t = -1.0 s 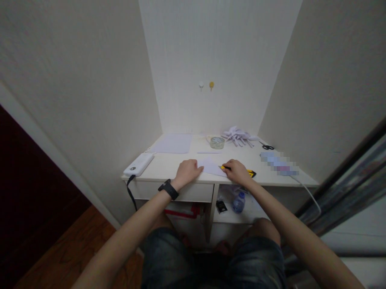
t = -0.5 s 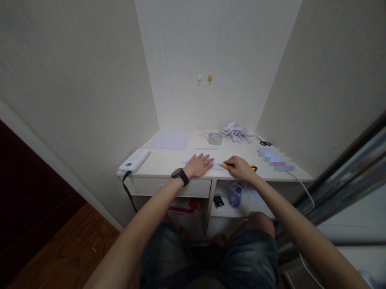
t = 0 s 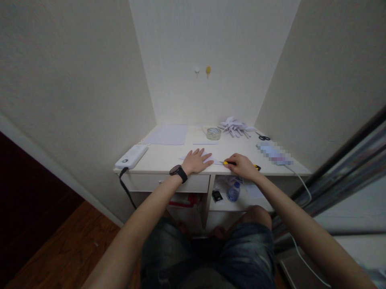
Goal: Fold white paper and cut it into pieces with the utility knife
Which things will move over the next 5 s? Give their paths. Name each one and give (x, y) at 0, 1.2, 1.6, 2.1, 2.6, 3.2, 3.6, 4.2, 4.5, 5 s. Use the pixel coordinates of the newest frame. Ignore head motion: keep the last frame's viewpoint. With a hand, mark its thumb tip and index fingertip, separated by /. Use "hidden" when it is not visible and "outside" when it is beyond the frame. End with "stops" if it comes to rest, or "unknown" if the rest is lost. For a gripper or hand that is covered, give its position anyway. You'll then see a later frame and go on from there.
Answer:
folded white paper: (214, 161) (214, 161) (214, 161) (214, 161) (214, 161) (213, 161) (199, 148) (206, 158) (212, 158) (206, 154)
yellow utility knife: (237, 165) (233, 164) (233, 164) (232, 162) (240, 163) (246, 162) (245, 161) (256, 163) stops
right hand: (226, 164)/(224, 162) (218, 163)/(224, 163) (220, 164)/(222, 163) (223, 165)/(221, 162) (233, 167)/(232, 165) (235, 160)/(235, 159) (235, 159)/(235, 158) (213, 156)/(217, 161) (214, 155)/(223, 160) (219, 156)/(225, 154)

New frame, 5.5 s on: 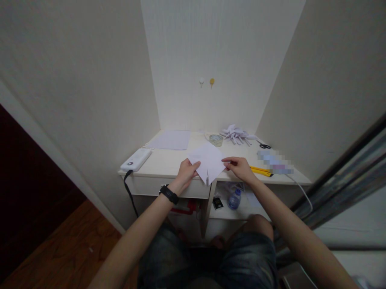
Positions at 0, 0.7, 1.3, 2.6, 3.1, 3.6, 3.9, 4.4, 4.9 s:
yellow utility knife: (258, 170) (258, 170) (244, 166) (237, 170) (238, 170) (239, 170) (238, 170) (239, 170) (242, 170)
right hand: (224, 164)/(221, 161) (227, 158)/(224, 152) (240, 169)/(238, 166) (232, 172)/(226, 170) (233, 171)/(228, 171) (234, 171)/(229, 171) (235, 171)/(229, 171) (235, 171)/(231, 172) (238, 171)/(233, 171)

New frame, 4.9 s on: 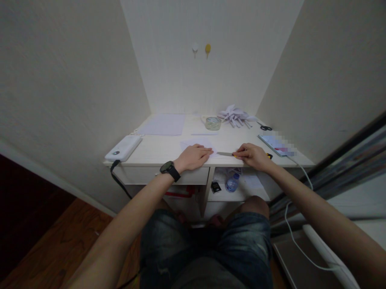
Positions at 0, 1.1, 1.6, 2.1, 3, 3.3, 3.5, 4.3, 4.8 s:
folded white paper: (200, 144) (200, 144) (200, 144) (200, 144) (200, 144) (200, 144) (200, 144) (200, 144) (205, 150)
yellow utility knife: (243, 155) (245, 155) (245, 150) (250, 152) (250, 152) (250, 152) (250, 152) (244, 150) (254, 154)
left hand: (209, 156)/(213, 153) (210, 158)/(217, 154) (208, 157)/(212, 148) (208, 157)/(210, 151) (208, 157)/(211, 151) (207, 154)/(210, 151) (207, 155)/(210, 150) (208, 158)/(212, 152) (205, 159)/(204, 149)
right hand: (237, 156)/(231, 157) (242, 156)/(235, 157) (237, 150)/(234, 149) (214, 152)/(216, 155) (213, 150)/(214, 152) (214, 149)/(215, 151) (214, 149)/(215, 151) (234, 140)/(234, 140) (215, 148)/(215, 145)

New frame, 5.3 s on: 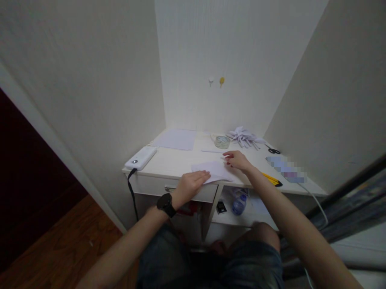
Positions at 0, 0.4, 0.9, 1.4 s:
folded white paper: (213, 171) (208, 166) (213, 159) (209, 166)
left hand: (204, 180)/(211, 177) (199, 166)/(197, 169) (203, 164)/(195, 165) (200, 166)/(196, 164)
right hand: (226, 161)/(223, 156) (226, 166)/(224, 164) (225, 162)/(229, 160) (219, 173)/(217, 165)

